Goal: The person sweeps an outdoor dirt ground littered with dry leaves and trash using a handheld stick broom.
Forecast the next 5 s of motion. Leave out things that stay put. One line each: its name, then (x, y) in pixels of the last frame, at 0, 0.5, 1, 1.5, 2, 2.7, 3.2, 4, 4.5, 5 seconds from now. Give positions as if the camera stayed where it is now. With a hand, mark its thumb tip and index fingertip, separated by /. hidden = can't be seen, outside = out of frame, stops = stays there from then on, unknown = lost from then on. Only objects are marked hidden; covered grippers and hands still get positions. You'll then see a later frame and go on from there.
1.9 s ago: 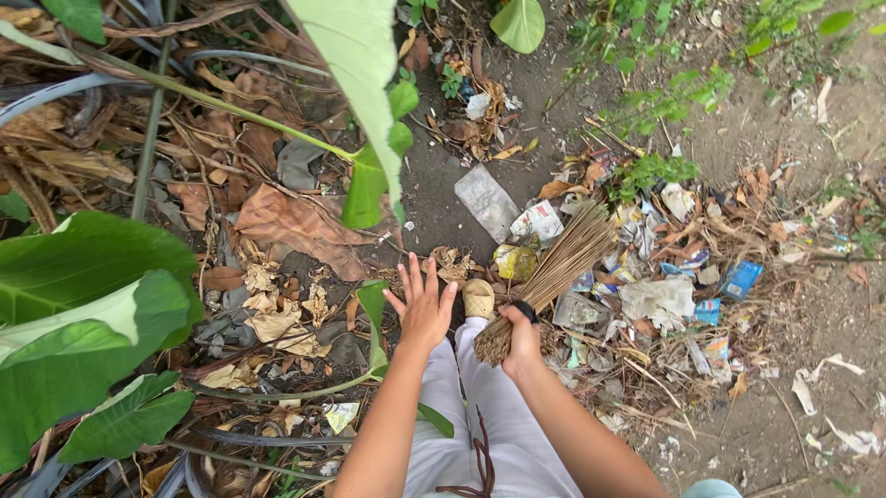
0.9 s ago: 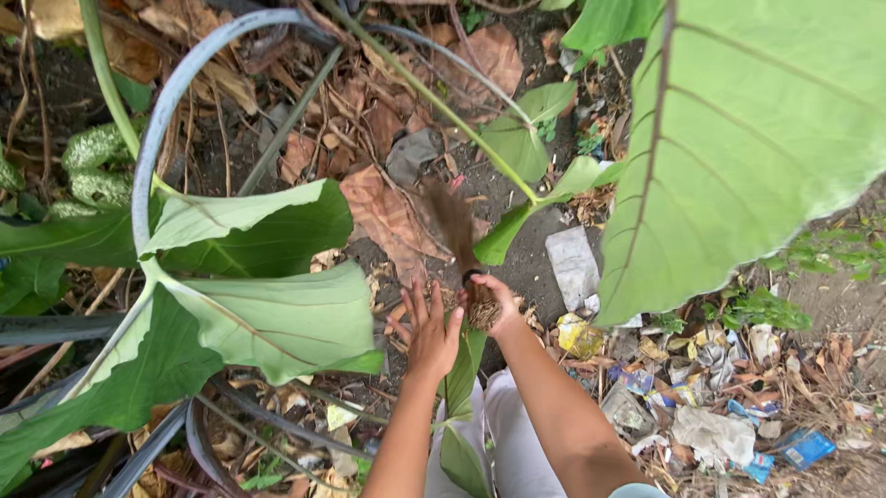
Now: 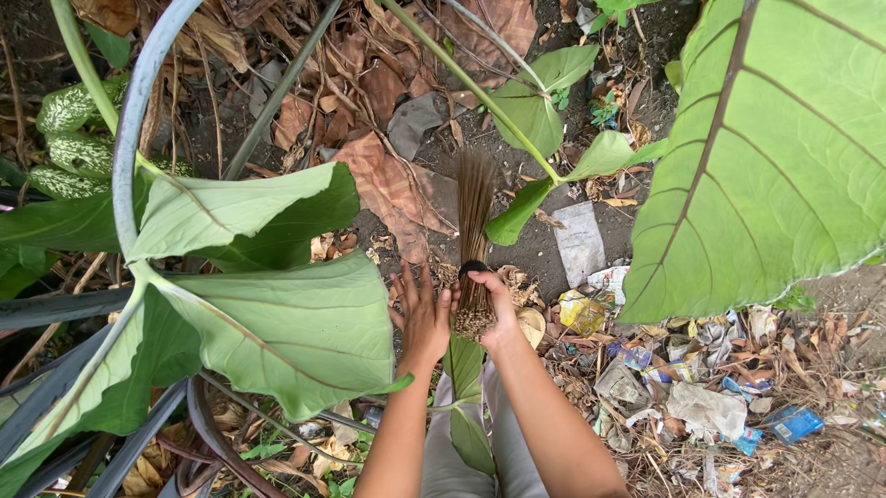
stick broom with black band: (473, 242) (523, 269) (424, 360) (384, 322) (415, 362) (446, 340) (436, 306) (468, 303) (484, 270) (389, 317)
left hand: (448, 289)/(423, 264) (468, 301)/(438, 273) (375, 335)/(361, 324) (360, 352)/(336, 336) (363, 349)/(341, 329) (412, 333)/(395, 316) (417, 330)/(403, 312) (432, 327)/(407, 302) (452, 318)/(437, 298) (396, 335)/(369, 322)
right hand: (475, 275)/(464, 277) (520, 289)/(512, 292) (418, 330)/(399, 344) (392, 346)/(387, 356) (408, 348)/(400, 359) (452, 335)/(441, 344) (445, 345)/(439, 351) (482, 312)/(471, 320) (505, 293)/(487, 298) (425, 332)/(410, 344)

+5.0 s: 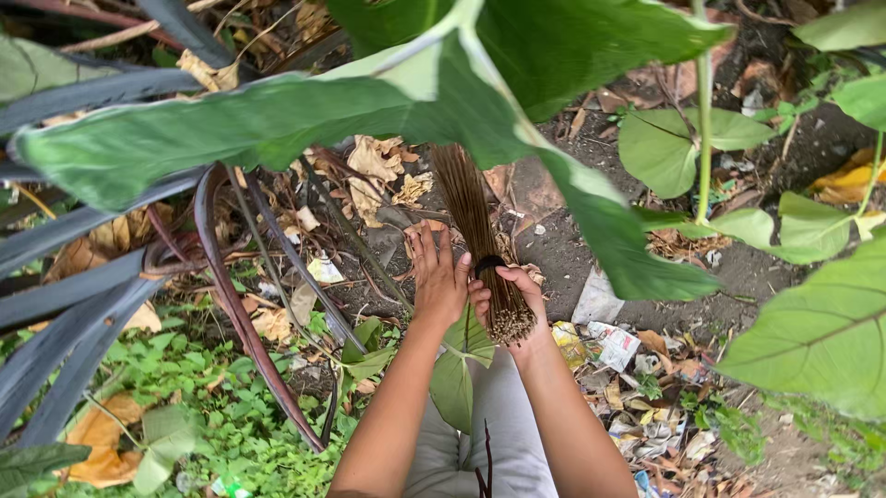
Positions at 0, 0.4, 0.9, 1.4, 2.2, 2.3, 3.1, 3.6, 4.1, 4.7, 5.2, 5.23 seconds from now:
stick broom with black band: (478, 235) (418, 207) (429, 226) (430, 235) (495, 244) (512, 259) (625, 302) (641, 322) (642, 373) (693, 447) outside outside
flat gray plastic packet: (598, 296) (598, 296) (598, 296) (598, 296) (598, 296) (598, 296) (598, 296) (598, 296) (718, 358) (697, 406) (653, 369) (653, 369)
left hand: (466, 255)/(442, 228) (419, 255)/(397, 237) (402, 263)/(384, 239) (400, 266)/(384, 240) (442, 264)/(423, 237) (455, 265)/(434, 236) (581, 307)/(567, 264) (622, 348)/(613, 301) (648, 390)/(638, 339) (674, 419)/(666, 365) (710, 434)/(702, 380) (710, 431)/(703, 379)
right hand: (504, 269)/(479, 270) (443, 219)/(422, 231) (454, 243)/(428, 252) (437, 254)/(425, 263) (498, 271)/(487, 275) (508, 281)/(498, 285) (626, 333)/(612, 323) (644, 352)/(625, 343) (628, 394)/(616, 381) (668, 454)/(660, 447) (702, 479)/(694, 467) (703, 474)/(694, 462)

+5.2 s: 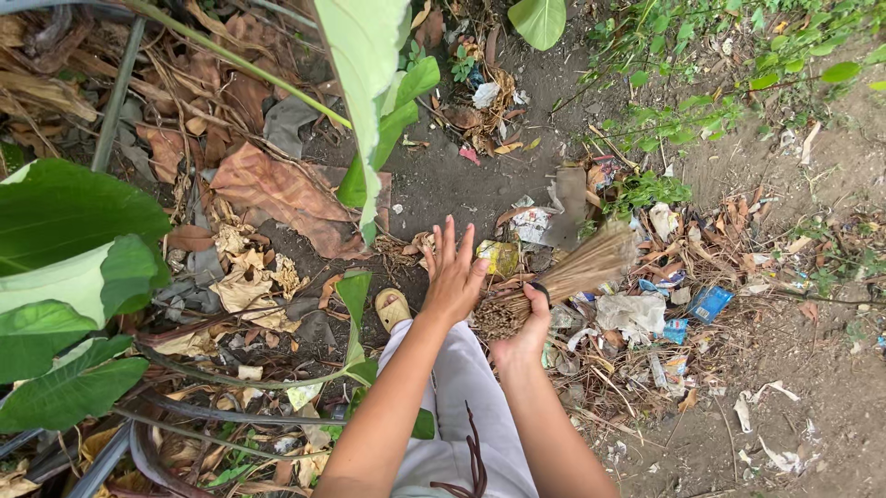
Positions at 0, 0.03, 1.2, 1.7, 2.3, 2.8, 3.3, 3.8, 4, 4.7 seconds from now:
stick broom with black band: (568, 277) (563, 273) (563, 274) (485, 361) (619, 411) (757, 490) outside outside outside outside
left hand: (486, 259)/(468, 226) (484, 258)/(467, 224) (471, 286)/(449, 254) (466, 378)/(443, 343) (585, 447)/(564, 396) outside/(725, 467) outside outside outside outside
right hand: (526, 287)/(518, 284) (523, 283)/(513, 281) (525, 310)/(518, 308) (484, 396)/(479, 404) (601, 463)/(597, 450) outside outside outside outside outside

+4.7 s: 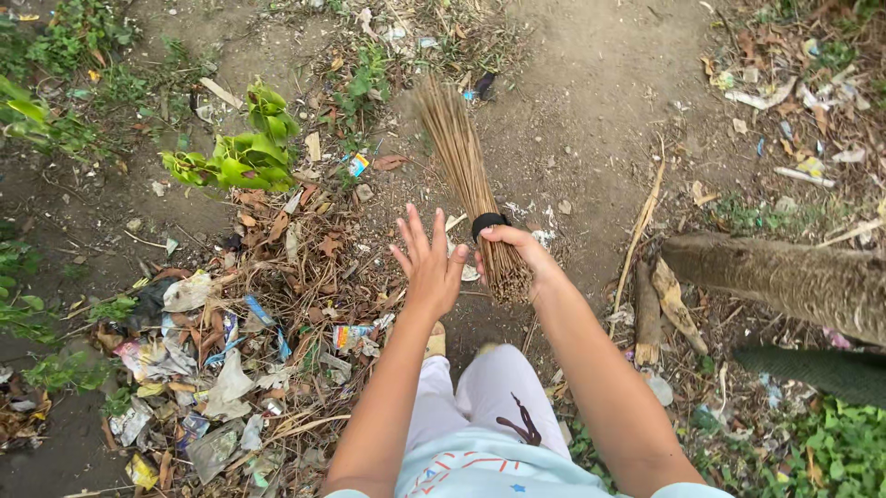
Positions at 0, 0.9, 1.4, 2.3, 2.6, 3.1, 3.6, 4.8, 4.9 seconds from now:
stick broom with black band: (473, 190) outside outside outside outside outside outside outside outside
left hand: (463, 245)/(437, 212) (442, 1)/outside outside outside outside outside outside outside outside
right hand: (489, 233)/(481, 243) outside/(455, 15) outside outside outside outside outside outside outside

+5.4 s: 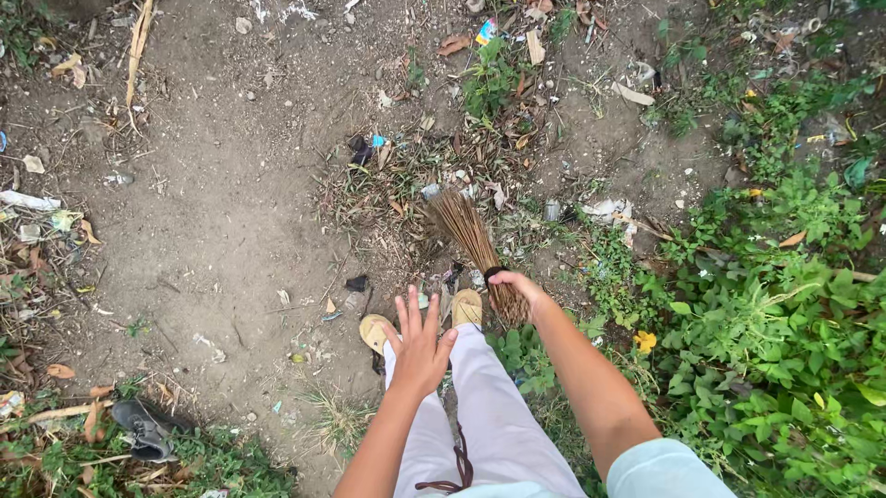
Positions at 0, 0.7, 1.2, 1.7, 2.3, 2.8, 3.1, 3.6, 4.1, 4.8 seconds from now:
stick broom with black band: (482, 255) (507, 249) (497, 279) (505, 254) (544, 209) (469, 250) (499, 193) (444, 238) (456, 237) (529, 212)
left hand: (455, 329)/(433, 297) (473, 322)/(455, 290) (477, 312)/(460, 280) (463, 262)/(428, 224) (455, 261)/(421, 224) (437, 261)/(406, 224) (424, 268)/(390, 234) (400, 271)/(366, 237) (416, 268)/(387, 230) (450, 261)/(420, 225)
right hand: (494, 278)/(492, 285) (513, 278)/(512, 286) (504, 304)/(502, 310) (497, 308)/(500, 301) (531, 256)/(536, 252) (482, 269)/(481, 278) (489, 238)/(496, 233) (451, 264)/(455, 269) (456, 291)/(461, 278) (522, 261)/(527, 252)

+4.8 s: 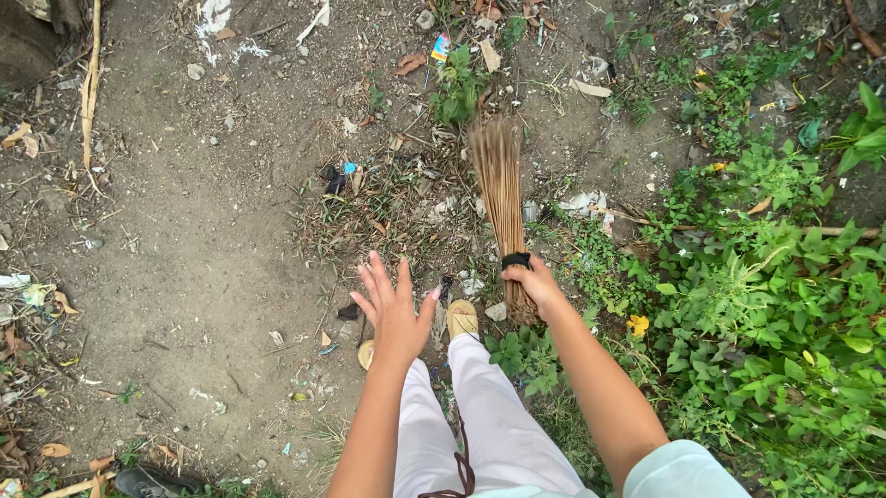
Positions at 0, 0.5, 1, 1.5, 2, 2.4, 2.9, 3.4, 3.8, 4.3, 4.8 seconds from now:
stick broom with black band: (507, 224) (514, 216) (505, 258) (463, 241) (420, 251) (408, 244) (369, 256) (289, 266) (300, 226) (381, 98) (376, 118)
left hand: (437, 292)/(402, 260) (448, 291)/(415, 258) (451, 291)/(417, 259) (437, 296)/(406, 264) (398, 311)/(362, 281) (349, 329)/(314, 302) (283, 359)/(247, 334) (246, 331)/(206, 303) (256, 248)/(220, 221) (288, 146)/(254, 115) (294, 136)/(262, 106)
right hand: (507, 274)/(511, 263) (515, 261)/(522, 245) (504, 287)/(510, 278) (480, 305)/(483, 275) (434, 262)/(433, 268) (408, 309)/(421, 277) (373, 278)/(378, 278) (294, 307)/(308, 287) (317, 242)/(319, 246) (385, 148)/(392, 143) (387, 135)/(389, 144)

